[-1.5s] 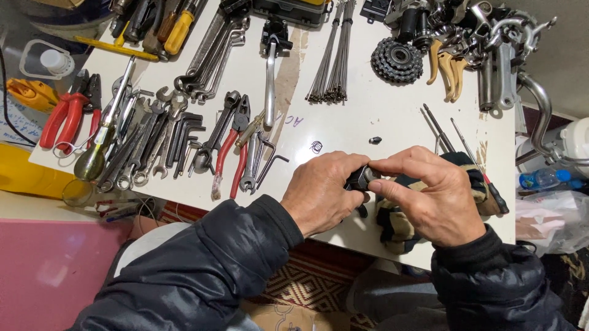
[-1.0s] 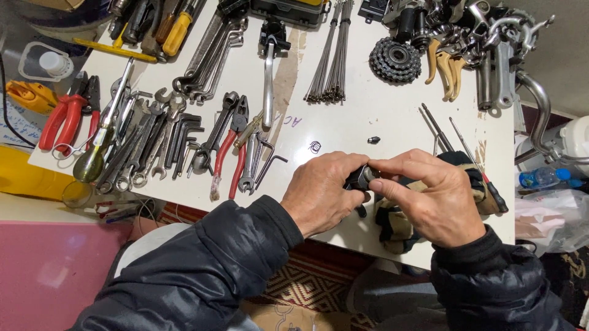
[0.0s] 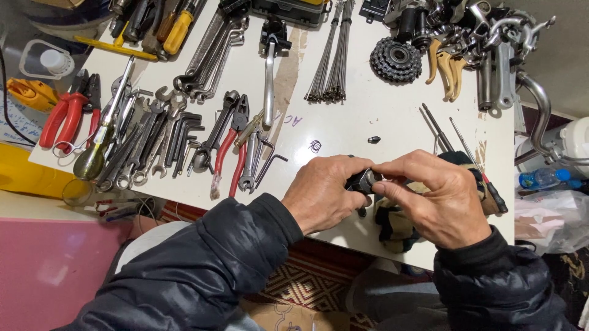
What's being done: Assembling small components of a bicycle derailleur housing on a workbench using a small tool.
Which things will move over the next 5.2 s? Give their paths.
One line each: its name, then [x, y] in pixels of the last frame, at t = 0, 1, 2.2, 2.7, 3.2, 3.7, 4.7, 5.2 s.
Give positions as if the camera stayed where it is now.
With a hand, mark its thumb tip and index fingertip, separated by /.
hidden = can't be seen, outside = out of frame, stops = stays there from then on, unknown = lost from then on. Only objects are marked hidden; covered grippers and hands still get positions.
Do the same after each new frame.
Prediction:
black derailleur housing with round metal end: [363, 181] [361, 177] [357, 169] [358, 168] [360, 171] [365, 170] [356, 150] [283, 103]
left hand: [365, 200]/[377, 168] [364, 198]/[377, 171] [363, 190]/[377, 157] [361, 189]/[376, 155] [363, 190]/[376, 158] [369, 191]/[383, 160] [366, 175]/[368, 140] [300, 124]/[292, 90]
right hand: [375, 185]/[375, 170] [373, 176]/[376, 168] [372, 172]/[373, 159] [375, 170]/[370, 153] [375, 173]/[371, 156] [383, 173]/[377, 158] [402, 150]/[397, 148] [396, 173]/[397, 169]

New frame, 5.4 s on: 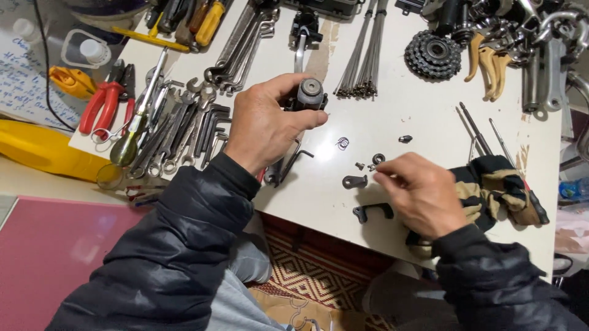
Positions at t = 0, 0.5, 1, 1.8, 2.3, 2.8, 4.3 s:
black derailleur housing with round metal end: [307, 95] [309, 98] [316, 97] [322, 100] [326, 99] [380, 152] [391, 158]
dark L-shaped hex key: [292, 157] [295, 167] [298, 175] [305, 176] [311, 177] [412, 139] [427, 180]
left hand: [324, 117]/[312, 79] [323, 120]/[311, 80] [329, 118]/[319, 79] [332, 123]/[325, 83] [335, 124]/[332, 82] [382, 177]/[394, 142] [393, 180]/[403, 145]
right hand: [381, 174]/[377, 170] [305, 168]/[303, 166] [307, 163]/[317, 165] [310, 151]/[317, 157] [345, 165]/[341, 148] [428, 141]/[423, 132] [416, 176]/[421, 169]

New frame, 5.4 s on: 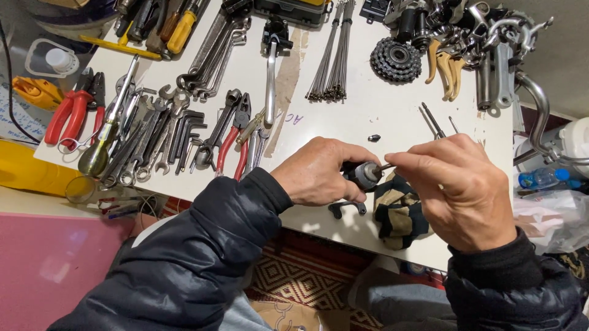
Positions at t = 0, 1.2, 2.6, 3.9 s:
black derailleur housing with round metal end: [364, 175] [362, 169] [366, 162] [367, 185]
dark L-shaped hex key: [387, 166] [389, 159] [390, 158] [389, 181]
left hand: [366, 202]/[381, 169] [366, 194]/[377, 162] [371, 184]/[378, 155] [367, 209]/[389, 181]
right hand: [399, 167]/[389, 157] [398, 168]/[396, 159] [396, 168]/[393, 162] [399, 179]/[392, 171]

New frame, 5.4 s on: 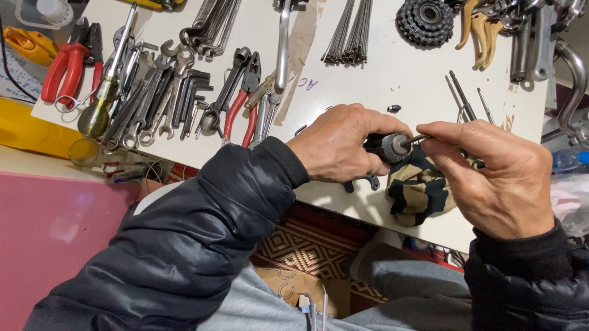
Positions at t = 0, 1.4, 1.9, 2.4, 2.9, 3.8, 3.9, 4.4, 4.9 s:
black derailleur housing with round metal end: [389, 147] [383, 177] [385, 160] [391, 148] [391, 153] [401, 144] [402, 159] [421, 153] [413, 115]
dark L-shaped hex key: [418, 139] hidden [409, 159] [417, 150] [416, 153] [434, 144] [430, 161] [451, 150] [430, 145]
left hand: [387, 172]/[412, 140] [374, 203]/[409, 168] [379, 186]/[407, 152] [383, 160]/[405, 142] [397, 174]/[408, 145] [407, 169]/[420, 141] [395, 190]/[423, 154] [426, 179]/[444, 145] [394, 128]/[413, 99]
right hand: [427, 144]/[424, 128] [422, 166]/[404, 162] [419, 165]/[412, 156] [418, 161]/[417, 154] [425, 162]/[425, 155] [435, 158]/[429, 159] [438, 173]/[436, 158] [470, 158]/[467, 162] [438, 112]/[420, 133]

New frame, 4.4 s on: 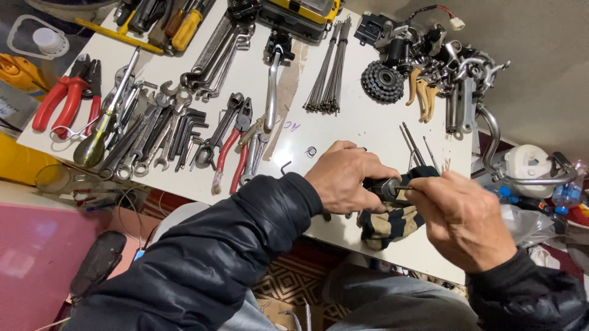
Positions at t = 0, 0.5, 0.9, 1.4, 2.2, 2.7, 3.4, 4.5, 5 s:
black derailleur housing with round metal end: [384, 188] [377, 160] [375, 163] [377, 178] [380, 157] [387, 174] [386, 187] [382, 159] [388, 176]
dark L-shaped hex key: [405, 188] [390, 183] [400, 154] [396, 175] [406, 157] [410, 172] [405, 186] [415, 191] [413, 173]
left hand: [388, 209]/[400, 183] [363, 168]/[377, 148] [383, 185]/[388, 153] [378, 197]/[393, 169] [388, 177]/[390, 150] [389, 195]/[404, 165] [393, 206]/[397, 193] [395, 171]/[389, 150] [397, 198]/[405, 180]
right hand: [417, 194]/[416, 197] [394, 159]/[383, 173] [407, 162]/[404, 153] [434, 169]/[402, 163] [412, 162]/[408, 182] [422, 177]/[409, 171] [430, 178]/[408, 177] [414, 167]/[408, 196] [421, 179]/[411, 172]

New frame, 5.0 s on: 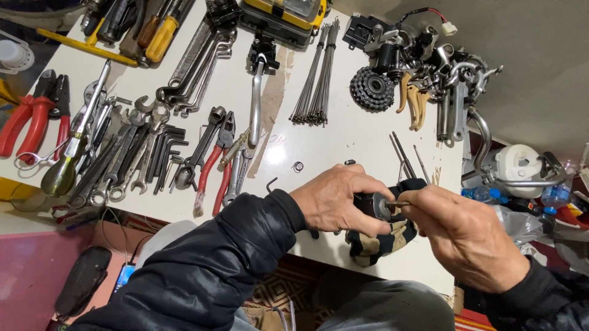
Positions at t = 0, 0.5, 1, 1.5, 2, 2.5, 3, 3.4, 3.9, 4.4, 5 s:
black derailleur housing with round metal end: [375, 205] [374, 217] [375, 205] [368, 180] [376, 204] [374, 217] [372, 202] [373, 186] [378, 207] [376, 215] [371, 185]
dark L-shaped hex key: [401, 204] [395, 221] [393, 205] [399, 183] [401, 206] [397, 220] [383, 215] [399, 188] [402, 207] [397, 218] [385, 183]
left hand: [384, 232]/[393, 208] [384, 245]/[393, 220] [383, 214]/[381, 195] [383, 188]/[371, 169] [386, 230]/[394, 206] [382, 243]/[394, 221] [372, 191]/[366, 177] [388, 199]/[383, 184] [389, 235]/[397, 212] [385, 242]/[395, 220] [392, 194]/[370, 176]
right hand: [409, 212]/[399, 202] [417, 217]/[395, 211] [402, 215]/[405, 220] [403, 184]/[391, 204] [407, 214]/[398, 209] [406, 223]/[399, 217] [387, 190]/[380, 209] [409, 194]/[393, 212] [411, 217]/[404, 208] [406, 223]/[396, 213] [392, 184]/[380, 202]

